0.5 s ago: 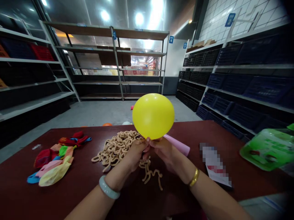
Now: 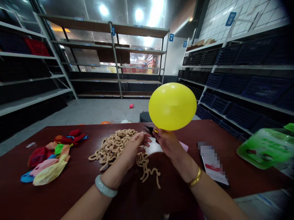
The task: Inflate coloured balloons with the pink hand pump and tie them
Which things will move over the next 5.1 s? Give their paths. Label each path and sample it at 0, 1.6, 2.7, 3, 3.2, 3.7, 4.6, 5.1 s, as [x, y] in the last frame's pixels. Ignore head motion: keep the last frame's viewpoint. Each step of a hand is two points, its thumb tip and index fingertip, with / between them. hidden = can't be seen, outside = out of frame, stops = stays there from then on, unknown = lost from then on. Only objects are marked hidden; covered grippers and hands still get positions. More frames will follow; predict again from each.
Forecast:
bright yellow balloon: [173, 107] [167, 107] [144, 112] [118, 103] [134, 108] [139, 112] [123, 104] [139, 108]
short tan tie cord: [157, 175] [157, 175] [151, 169] [150, 145] [150, 141] [134, 138] [125, 134] [131, 134]
left hand: [145, 133]/[150, 137] [149, 140]/[150, 144] [128, 127]/[126, 131] [126, 126]/[124, 130] [126, 126]/[125, 130] [132, 129]/[134, 131] [125, 129]/[122, 132] [130, 132]/[125, 133]

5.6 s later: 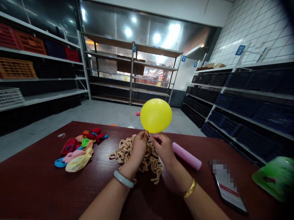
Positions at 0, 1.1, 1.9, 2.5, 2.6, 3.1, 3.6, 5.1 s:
bright yellow balloon: [156, 116] [158, 121] [159, 119] [158, 121] [159, 121] [159, 117] [160, 116] [164, 115]
short tan tie cord: [150, 139] [158, 142] [160, 144] [161, 145] [161, 145] [159, 142] stops
left hand: [149, 132]/[149, 137] [157, 138]/[159, 142] [158, 139]/[160, 141] [156, 141]/[159, 142] [157, 139]/[160, 142] [158, 139]/[161, 139] [158, 140]/[159, 143] [157, 138]/[158, 141]
right hand: [152, 138]/[151, 140] [160, 139]/[159, 140] [161, 137]/[160, 139] [161, 137]/[159, 138] [161, 137]/[159, 138] [161, 138]/[161, 138] [163, 140]/[158, 140] [163, 137]/[162, 140]

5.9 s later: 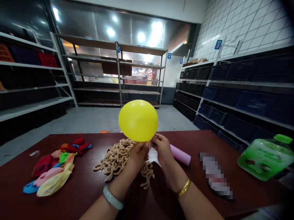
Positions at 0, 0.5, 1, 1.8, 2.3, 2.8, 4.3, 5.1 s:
bright yellow balloon: [138, 120] [138, 121] [128, 119] hidden hidden hidden hidden hidden
pale yellow balloon: [54, 183] [54, 183] [54, 183] [51, 187] [87, 153] [122, 135] [110, 135] [118, 133]
pink hand pump: [177, 153] [177, 153] [177, 153] [177, 153] [177, 153] hidden [147, 148] [149, 148]
short tan tie cord: [150, 145] [144, 140] [134, 129] hidden hidden hidden hidden hidden
left hand: [149, 143]/[148, 150] [144, 143]/[145, 144] [139, 141]/[142, 141] [116, 144]/[121, 138] [113, 139]/[118, 135] [120, 132]/[132, 133] [113, 133]/[114, 131] [124, 132]/[123, 130]
right hand: [152, 135]/[151, 137] [144, 135]/[145, 138] [136, 122]/[136, 123] [73, 160]/[71, 159] [86, 144]/[86, 144] [128, 132]/[120, 128] [148, 155]/[150, 147] [150, 154]/[151, 146]

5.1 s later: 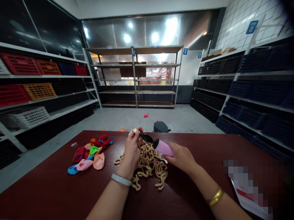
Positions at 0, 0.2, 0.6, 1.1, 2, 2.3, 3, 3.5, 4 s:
pale yellow balloon: [134, 131] [128, 131] [135, 133] [135, 132] [135, 133] [133, 135] [97, 130] [118, 127] [109, 128]
pink hand pump: [164, 148] [162, 150] [163, 149] [163, 149] [165, 149] [162, 151] [157, 158] [159, 157] [155, 160]
left hand: [140, 131]/[139, 129] [137, 130]/[133, 125] [144, 133]/[141, 129] [140, 131]/[141, 130] [138, 132]/[146, 132] [142, 132]/[143, 135] [110, 126]/[114, 132] [131, 129]/[133, 135] [123, 128]/[126, 134]
right hand: [165, 155]/[166, 146] [162, 157]/[164, 150] [162, 157]/[165, 151] [162, 157]/[164, 150] [163, 157]/[164, 149] [161, 161]/[162, 150] [160, 168]/[160, 156] [159, 166]/[161, 159] [158, 168]/[158, 160]

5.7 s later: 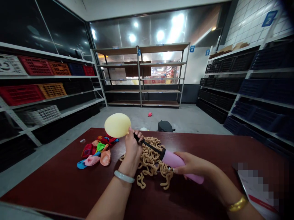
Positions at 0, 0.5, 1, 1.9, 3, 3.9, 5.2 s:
pale yellow balloon: [118, 125] [129, 128] [105, 125] [116, 124] [132, 122] [116, 123] [104, 124]
pink hand pump: [175, 161] [167, 160] [176, 163] [167, 162] [172, 160] [177, 163] [175, 155]
left hand: [132, 126]/[133, 132] [145, 131]/[146, 137] [121, 124]/[124, 130] [132, 126]/[135, 132] [151, 133]/[150, 138] [137, 129]/[136, 133] [133, 128]/[132, 131]
right hand: [175, 173]/[171, 163] [165, 170]/[164, 161] unknown

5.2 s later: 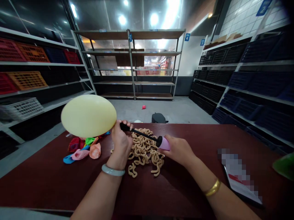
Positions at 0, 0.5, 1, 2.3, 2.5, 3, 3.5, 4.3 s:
pale yellow balloon: [89, 116] [118, 118] [76, 114] [82, 113] [101, 114] [120, 115] [72, 114] [99, 109]
left hand: [123, 120]/[121, 123] [145, 127]/[146, 132] [115, 119]/[113, 121] [120, 118]/[118, 122] [132, 121]/[131, 125] [146, 126]/[148, 131] [116, 117]/[115, 121] [135, 122]/[137, 127]
right hand: [161, 150]/[166, 142] [156, 150]/[162, 143] [157, 150]/[163, 142] [161, 149]/[166, 143] [160, 149]/[166, 143] [158, 148]/[164, 143] [159, 150]/[164, 141] [156, 149]/[159, 136]

